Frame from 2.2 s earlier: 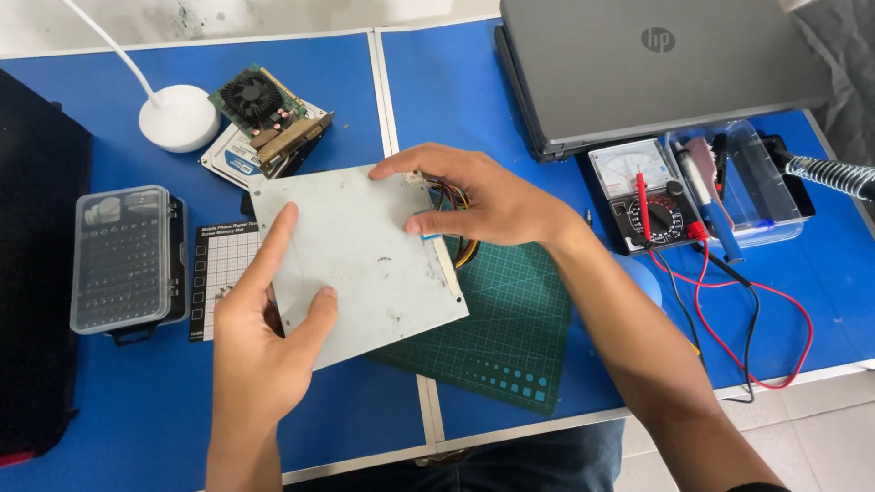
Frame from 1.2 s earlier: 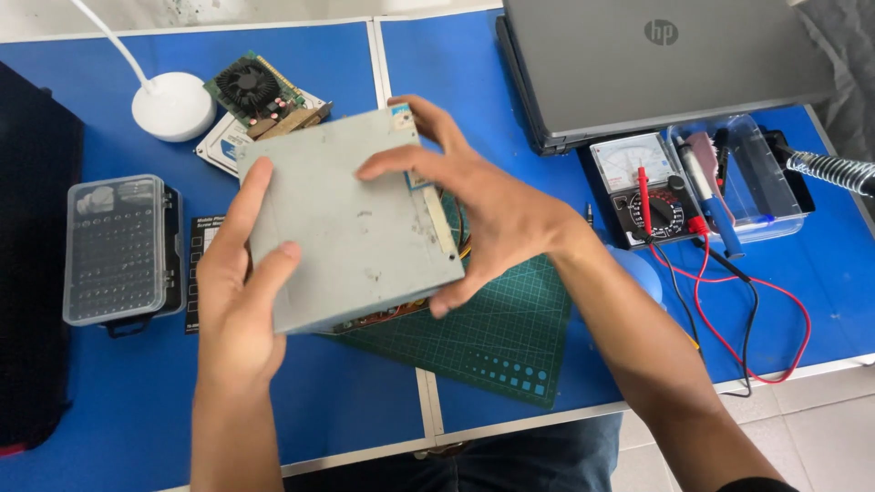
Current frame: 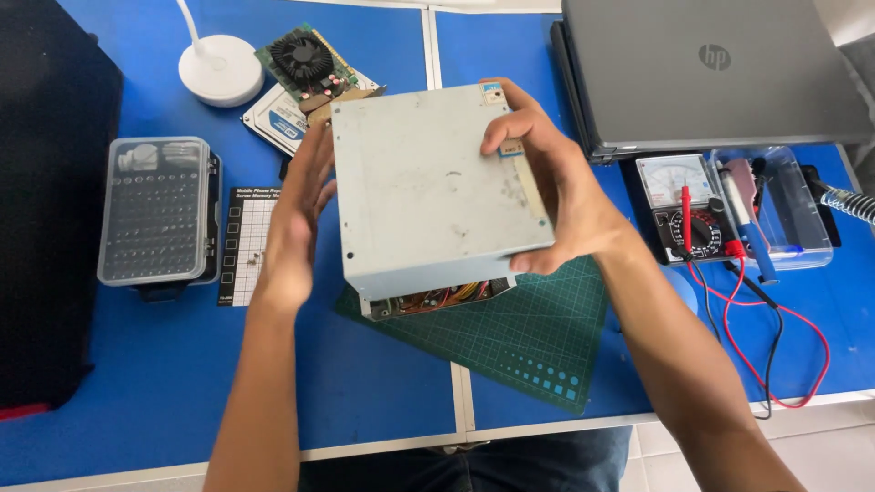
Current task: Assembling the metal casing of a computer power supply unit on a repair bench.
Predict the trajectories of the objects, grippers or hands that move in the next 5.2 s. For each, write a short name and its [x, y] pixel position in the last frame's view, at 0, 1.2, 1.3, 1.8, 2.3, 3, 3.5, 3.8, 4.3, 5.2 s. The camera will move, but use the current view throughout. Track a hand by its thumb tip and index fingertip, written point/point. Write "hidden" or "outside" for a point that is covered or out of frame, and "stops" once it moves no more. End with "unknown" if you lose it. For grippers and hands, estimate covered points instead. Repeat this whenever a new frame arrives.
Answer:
gray metal power supply cover: [440, 183] [440, 210] [431, 214] [438, 215] [445, 211] [442, 212] [475, 211] [509, 213] [542, 192] [549, 186]
power supply body with colored wires: [431, 290] [431, 290] [431, 290] [431, 290] [431, 290] [431, 290] [409, 258] [461, 270] [512, 263] [504, 265]
left hand: [295, 220]/[317, 126] [343, 312]/[325, 150] [328, 319]/[319, 142] [348, 310]/[340, 150] [355, 314]/[352, 161] [346, 301]/[341, 144] [413, 306]/[357, 162] [526, 331]/[403, 206] [486, 278]/[458, 157] [416, 182]/[476, 128]
right hand: [516, 265]/[488, 154] [514, 319]/[491, 193] [518, 330]/[484, 196] [519, 320]/[488, 191] [513, 303]/[494, 194] [495, 304]/[494, 196] [556, 281]/[523, 183] [538, 224]/[543, 166] [556, 151]/[565, 137] [546, 316]/[613, 185]

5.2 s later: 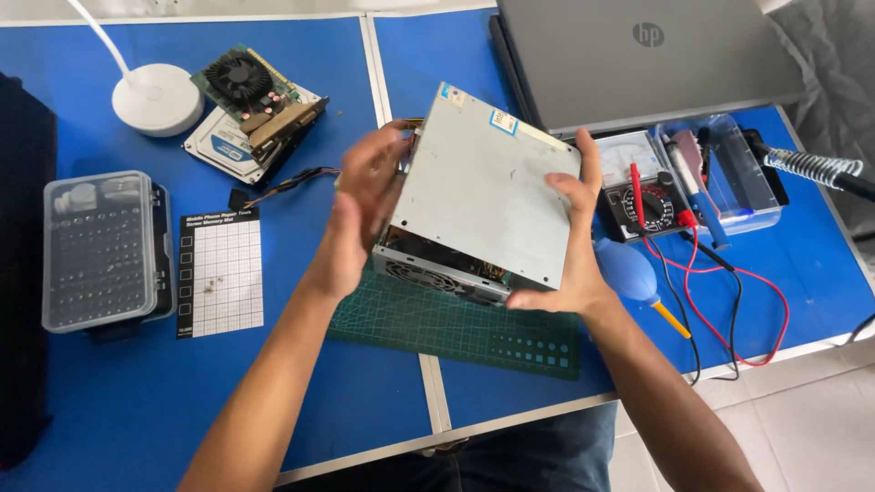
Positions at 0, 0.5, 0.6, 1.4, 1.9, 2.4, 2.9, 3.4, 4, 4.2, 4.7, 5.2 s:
gray metal power supply cover: [487, 186] [489, 183] [488, 185] [511, 169] [502, 173] [506, 173] [494, 184] [493, 191] [489, 202] stops
power supply body with colored wires: [446, 271] [454, 274] [454, 276] [492, 263] [492, 267] [492, 267] [492, 267] [501, 268] stops
left hand: [343, 199]/[405, 137] [369, 238]/[401, 181] [380, 241]/[402, 180] [415, 263]/[431, 197] [467, 238]/[465, 162] [449, 254]/[459, 173] [418, 253]/[443, 166] [437, 239]/[450, 188] [453, 217]/[410, 141] [452, 219]/[410, 146] [480, 256]/[404, 149] [488, 282]/[451, 187]
right hand: [500, 314]/[548, 178] [511, 283]/[540, 194] [514, 276]/[542, 196] [573, 195]/[550, 173] [569, 208]/[546, 177] [567, 206]/[544, 176] [563, 290]/[544, 171] [569, 209]/[545, 146] [539, 196]/[541, 176] [540, 194]/[541, 173] [563, 172]/[538, 151] [512, 168]/[511, 132]

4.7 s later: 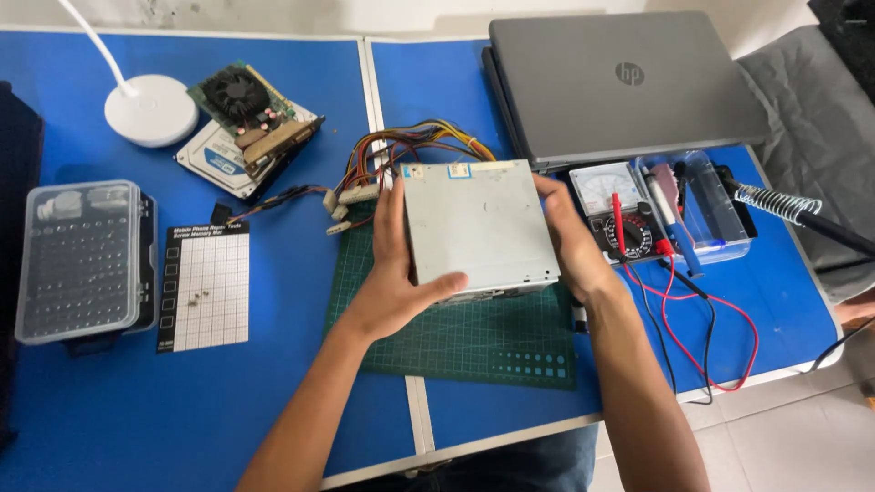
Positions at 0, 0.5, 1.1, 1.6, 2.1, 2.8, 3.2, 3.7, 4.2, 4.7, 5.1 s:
gray metal power supply cover: [477, 225] [479, 226] [463, 186] [464, 188] [459, 196] [455, 191] [457, 192] [457, 188] [447, 180] [442, 99] [430, 75]
power supply body with colored wires: [489, 291] [492, 290] [431, 241] [430, 241] [424, 250] [417, 243] [421, 246] [420, 243] [407, 245] [402, 176] [382, 155]
left hand: [470, 278]/[400, 170] [477, 302]/[444, 209] [456, 267]/[429, 190] [465, 267]/[428, 195] [473, 302]/[431, 203] [399, 226]/[355, 171] [395, 222]/[368, 178] [401, 225]/[369, 177] [378, 208]/[351, 167] [389, 97]/[325, 56] [368, 55]/[330, 11]
right hand: [552, 198]/[528, 176] [503, 192]/[503, 157] [468, 301]/[495, 184] [456, 280]/[481, 197] [554, 201]/[542, 166] [544, 191]/[540, 190] [540, 196]/[532, 191] [520, 210]/[534, 182] [514, 204]/[532, 152] [522, 139]/[546, 80] [506, 123]/[526, 65]

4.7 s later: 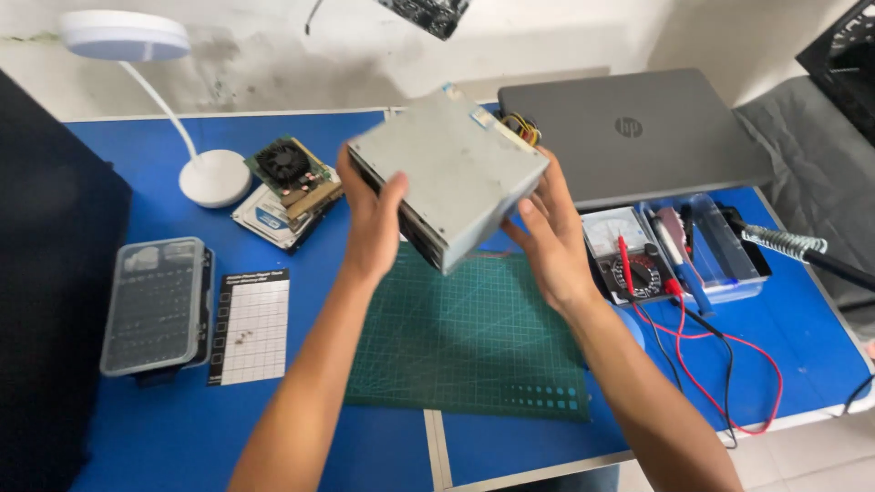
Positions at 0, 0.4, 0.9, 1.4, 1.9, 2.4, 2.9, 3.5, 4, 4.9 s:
gray metal power supply cover: [448, 167] [440, 147] [439, 149] [427, 155] [438, 120] [426, 109] [418, 110] stops
power supply body with colored wires: [417, 230] [401, 213] [432, 181] [429, 181] [450, 148] [455, 138] [446, 147] [441, 155] stops
green cutting mat: [468, 327] [468, 327] [468, 327] [468, 327] [468, 327] [468, 327] [468, 327] [468, 327] [462, 331] [432, 336]
left hand: [404, 167]/[353, 135] [388, 133]/[358, 100] [399, 126]/[390, 84] [380, 103]/[382, 68] [366, 130]/[363, 122] [398, 116]/[386, 126] [404, 133]/[369, 137] [390, 148]/[360, 129] [407, 227]/[391, 187] [363, 267]/[380, 252]
right hand: [517, 197]/[538, 146] [503, 184]/[519, 136] [505, 165]/[516, 180] [472, 177]/[457, 188] [454, 135]/[456, 161] [416, 120]/[430, 154] [390, 138]/[403, 171] [414, 212]/[420, 198] [416, 297]/[412, 269] [400, 305]/[387, 276]

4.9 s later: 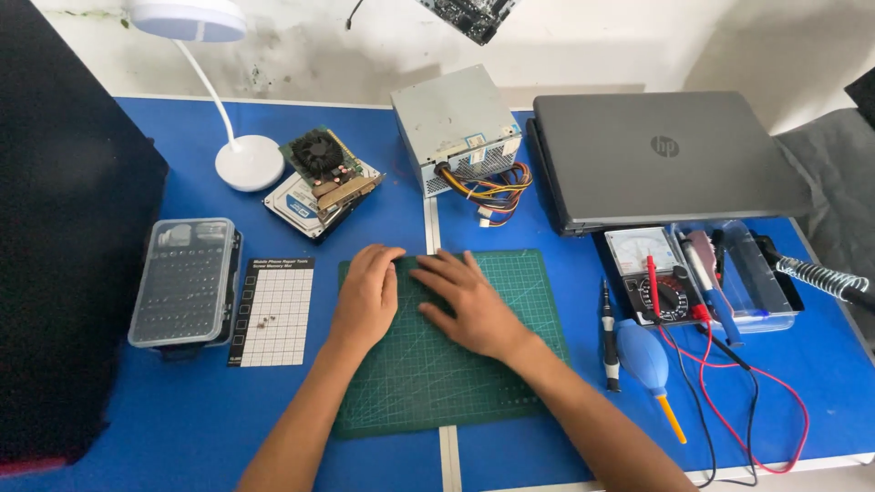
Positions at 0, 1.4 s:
left hand: [386, 264]/[405, 250] [363, 244]/[367, 225]
right hand: [420, 305]/[410, 274] [313, 167]/[350, 135]

